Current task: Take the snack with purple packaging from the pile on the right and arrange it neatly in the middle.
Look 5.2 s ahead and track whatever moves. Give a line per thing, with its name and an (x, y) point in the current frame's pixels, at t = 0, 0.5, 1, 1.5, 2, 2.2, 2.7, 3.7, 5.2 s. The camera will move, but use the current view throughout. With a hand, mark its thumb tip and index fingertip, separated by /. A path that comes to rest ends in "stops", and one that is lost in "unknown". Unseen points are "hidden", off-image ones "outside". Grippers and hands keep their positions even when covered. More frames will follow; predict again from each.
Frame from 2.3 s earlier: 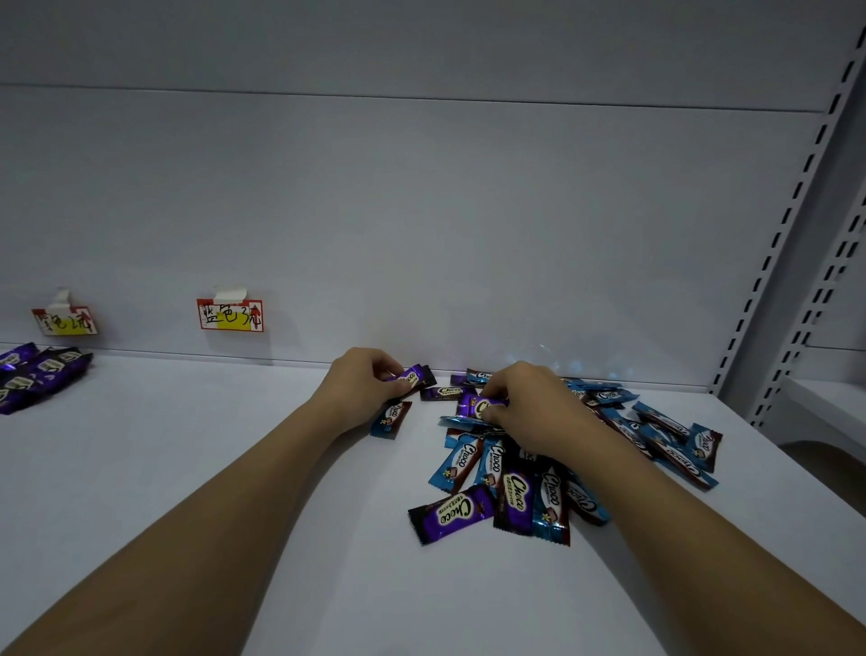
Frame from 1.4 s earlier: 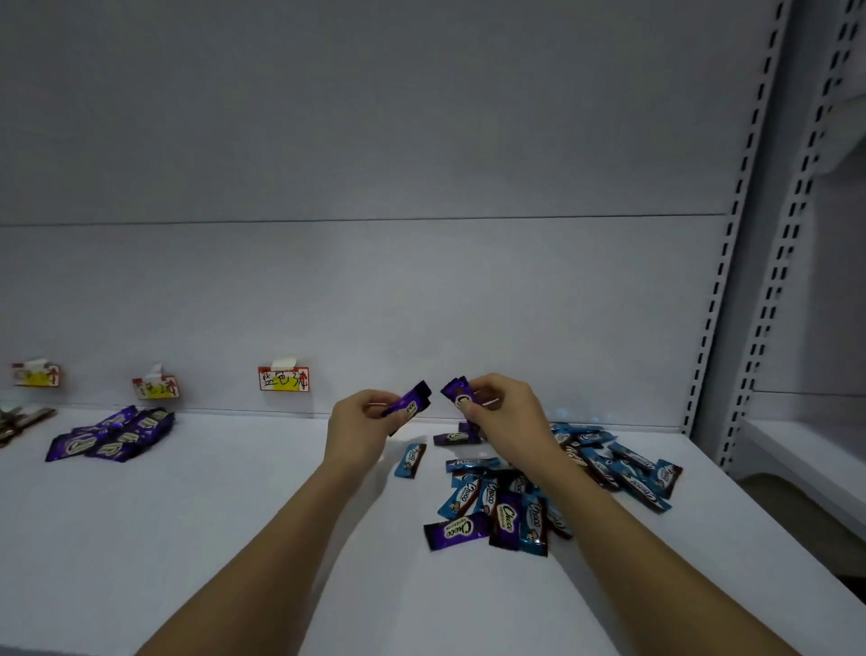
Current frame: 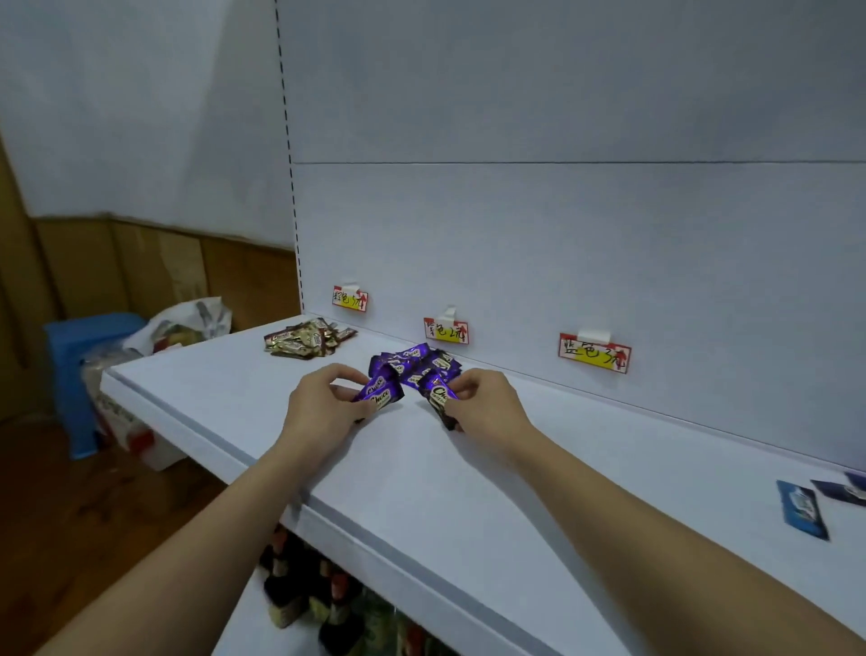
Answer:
purple Choco snack packets: (379, 391) (383, 363) (384, 365) (384, 365) (384, 365) hidden hidden hidden hidden
purple Choco snack packets: (440, 396) (424, 369) (415, 378) (415, 378) (415, 378) hidden hidden hidden hidden
purple Choco snack packets: outside outside outside outside outside outside outside (837, 493) (858, 454)
left hand: (375, 406)/(367, 387) (385, 370)/(387, 348) (392, 361)/(391, 346) (608, 401)/(587, 388) outside/(858, 447) outside outside (863, 484)/(854, 476) outside
right hand: (442, 400)/(443, 391) (434, 373)/(428, 370) (443, 371)/(442, 371) (620, 418)/(604, 425) outside outside outside outside outside

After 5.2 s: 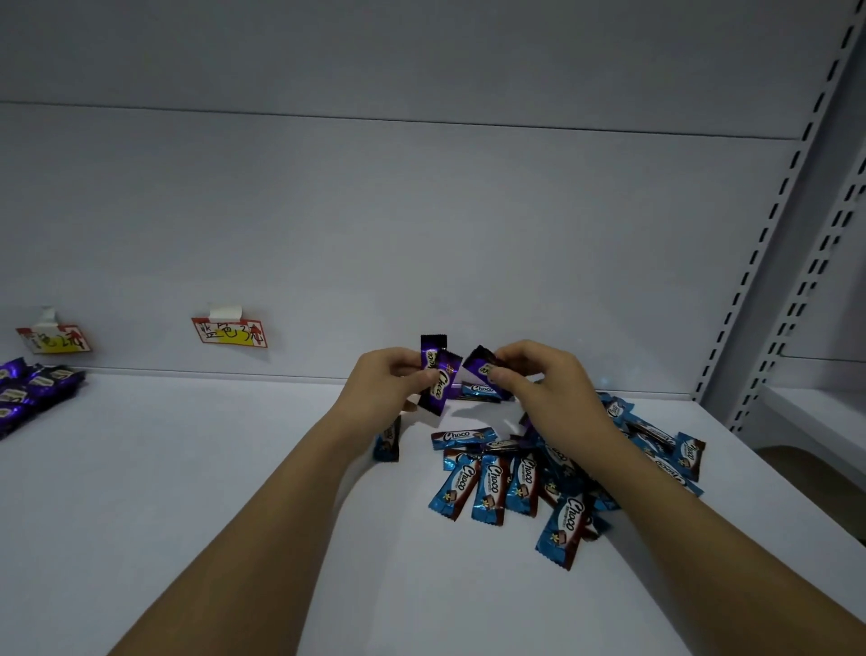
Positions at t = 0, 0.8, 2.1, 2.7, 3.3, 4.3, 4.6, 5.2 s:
purple Choco snack packets: (436, 376) (378, 378) outside hidden hidden hidden hidden hidden
purple Choco snack packets: (489, 371) (424, 378) outside outside hidden hidden hidden hidden
purple Choco snack packets: hidden hidden hidden hidden hidden (555, 437) (533, 396) (544, 425)
purple Choco snack packets: hidden hidden hidden hidden hidden (582, 430) (581, 410) (590, 432)
left hand: (434, 368)/(436, 363) (373, 375)/(381, 371) outside outside (369, 392)/(364, 393) (565, 444)/(561, 421) (530, 395)/(525, 388) (545, 417)/(551, 402)
right hand: (492, 366)/(487, 362) (421, 384)/(416, 370) outside outside/(23, 407) (411, 405)/(422, 433) (577, 431)/(570, 415) (576, 396)/(574, 400) (588, 426)/(589, 418)

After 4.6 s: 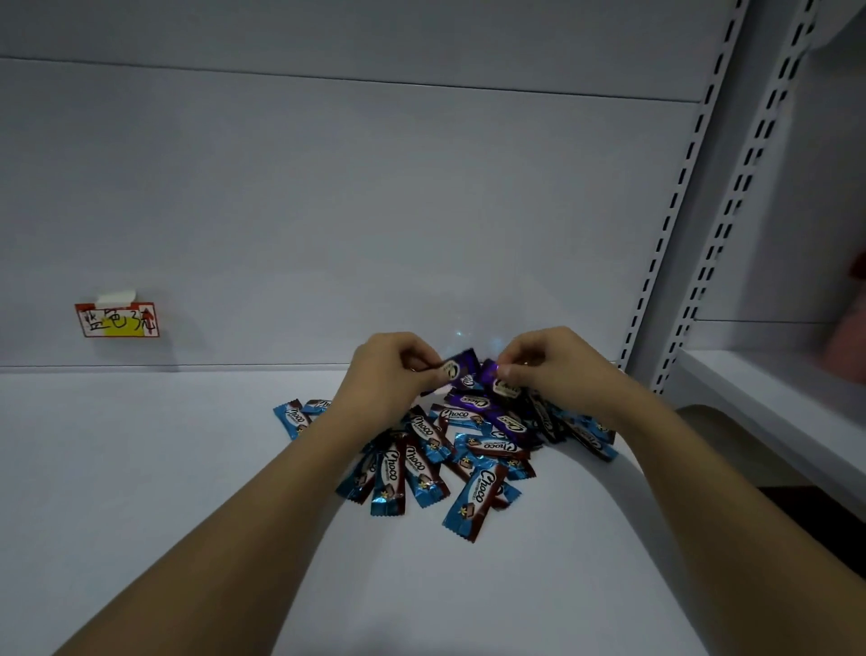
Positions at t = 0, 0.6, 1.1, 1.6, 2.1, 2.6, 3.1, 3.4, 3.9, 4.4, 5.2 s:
purple Choco snack packets: (452, 371) (468, 400) (461, 406) (460, 386) (441, 344) (404, 340) (22, 396) outside outside outside hidden
purple Choco snack packets: (499, 381) (510, 403) (495, 422) (494, 414) (491, 357) (466, 357) (92, 421) outside outside outside hidden
left hand: (449, 370)/(443, 362) (468, 391)/(475, 376) (455, 408)/(456, 397) (451, 394)/(454, 380) (432, 356)/(432, 341) (407, 356)/(394, 343) (15, 425)/(3, 406) outside outside outside (364, 373)/(372, 357)
right hand: (496, 368)/(494, 372) (508, 398)/(510, 389) (489, 430)/(494, 415) (489, 424)/(495, 409) (485, 357)/(481, 348) (459, 360)/(456, 346) (107, 425)/(106, 410) outside outside outside (459, 369)/(450, 378)

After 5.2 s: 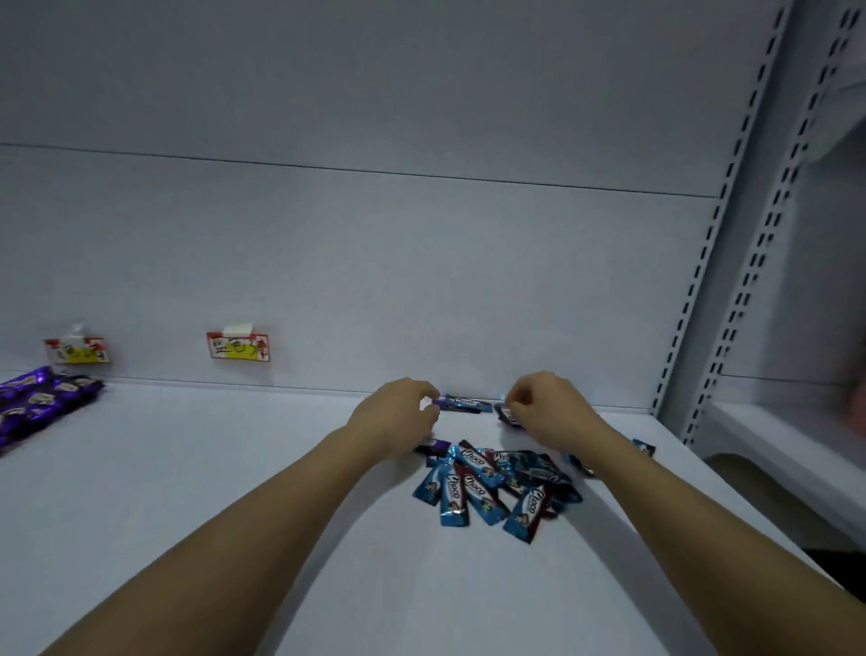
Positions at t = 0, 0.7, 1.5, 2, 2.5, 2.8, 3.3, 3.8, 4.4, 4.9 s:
purple Choco snack packets: (448, 403) (463, 404) (437, 388) (433, 443) (445, 408) (451, 390) (463, 400) (460, 395) (465, 401) (446, 390)
purple Choco snack packets: hidden (525, 422) (512, 423) (539, 369) (551, 409) (553, 422) (545, 424) (530, 433) (524, 445) (516, 442)
left hand: (436, 401)/(440, 389) (448, 401)/(463, 391) (431, 392)/(430, 383) (425, 439)/(436, 432) (436, 411)/(436, 399) (446, 392)/(447, 375) (459, 403)/(460, 387) (458, 398)/(457, 382) (460, 402)/(461, 386) (445, 393)/(441, 378)
right hand: (514, 403)/(505, 411) (541, 402)/(524, 403) (512, 427)/(520, 424) (534, 362)/(536, 360) (550, 405)/(548, 399) (559, 416)/(550, 408) (546, 420)/(549, 412) (527, 432)/(534, 435) (521, 443)/(527, 432) (509, 444)/(512, 431)

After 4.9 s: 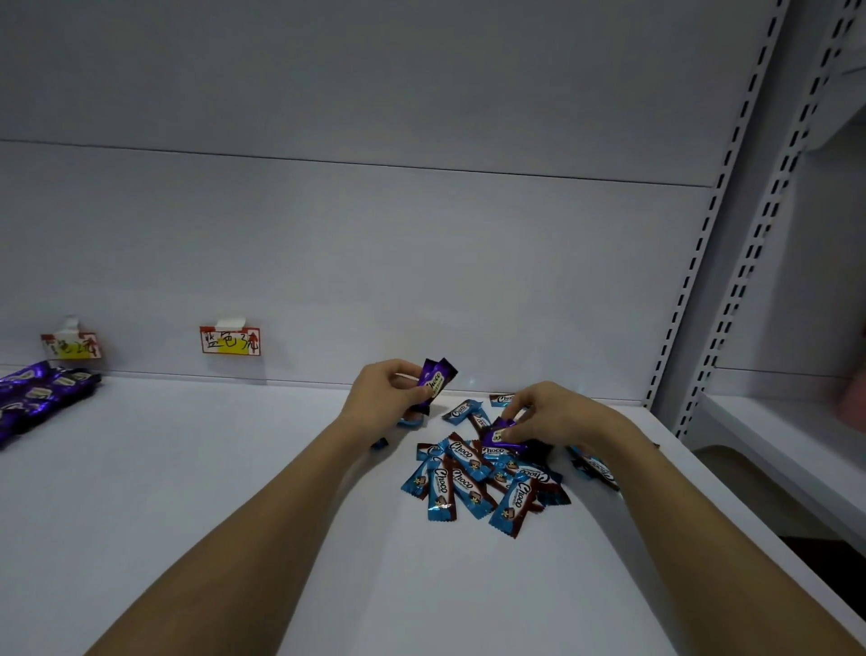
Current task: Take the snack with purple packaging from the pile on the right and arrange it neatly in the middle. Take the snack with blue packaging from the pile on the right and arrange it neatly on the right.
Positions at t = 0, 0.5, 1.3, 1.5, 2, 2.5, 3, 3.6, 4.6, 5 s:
purple Choco snack packets: (433, 384) (284, 383) outside outside outside stops
purple Choco snack packets: (503, 436) (335, 409) outside outside outside stops
blue Choco snack packets: hidden hidden (364, 433) (364, 433) (364, 433) (364, 433) (364, 433) (371, 434) (404, 419) (400, 416)
blue Choco snack packets: hidden hidden hidden hidden hidden hidden (463, 453) (463, 460) (485, 417) (483, 422)
left hand: (433, 387)/(429, 372) (284, 387)/(283, 372) outside outside outside (146, 418)/(158, 402) (379, 376)/(394, 376) (368, 433)/(385, 427) (395, 411)/(396, 406) (395, 415)/(391, 405)
right hand: (498, 437)/(501, 424) (321, 399)/(333, 381) outside outside outside (177, 435)/(182, 444) (433, 400)/(426, 404) (446, 451)/(445, 431) (480, 407)/(483, 398) (473, 416)/(491, 427)

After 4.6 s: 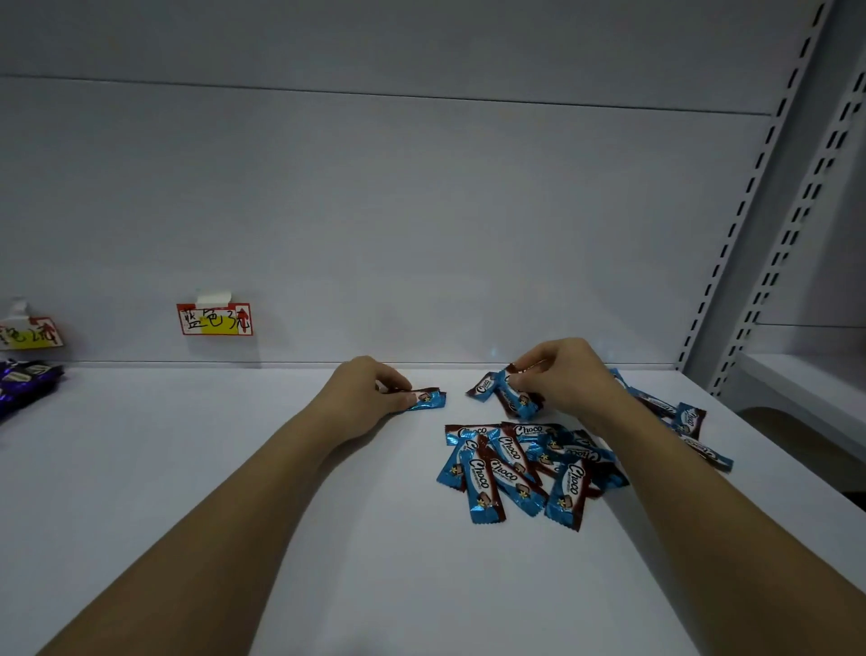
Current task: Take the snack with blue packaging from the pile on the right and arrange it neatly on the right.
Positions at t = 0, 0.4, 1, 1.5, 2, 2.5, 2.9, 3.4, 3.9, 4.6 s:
blue Choco snack packets: (424, 399) (422, 396) (416, 390) (404, 375) (179, 400) (188, 376) stops
blue Choco snack packets: (516, 392) (511, 397) (510, 381) (479, 370) (288, 394) (241, 376) stops
blue Choco snack packet: hidden hidden hidden hidden hidden hidden hidden (468, 431) (481, 433) (431, 370)
blue Choco snack packet: hidden hidden hidden hidden hidden hidden hidden (524, 431) (527, 433) (508, 393)
left hand: (413, 390)/(412, 384) (414, 395)/(409, 384) (407, 390)/(404, 382) (398, 382)/(394, 373) (163, 409)/(168, 392) (177, 372)/(181, 357) (192, 333)/(201, 327) (432, 350)/(443, 345) (481, 421)/(481, 419) (424, 378)/(434, 366)
right hand: (508, 381)/(512, 371) (500, 391)/(519, 402) (501, 383)/(505, 372) (479, 373)/(479, 363) (301, 402)/(290, 389) (258, 370)/(251, 364) (269, 350)/(272, 346) (486, 357)/(478, 362) (512, 427)/(514, 422) (494, 386)/(499, 374)

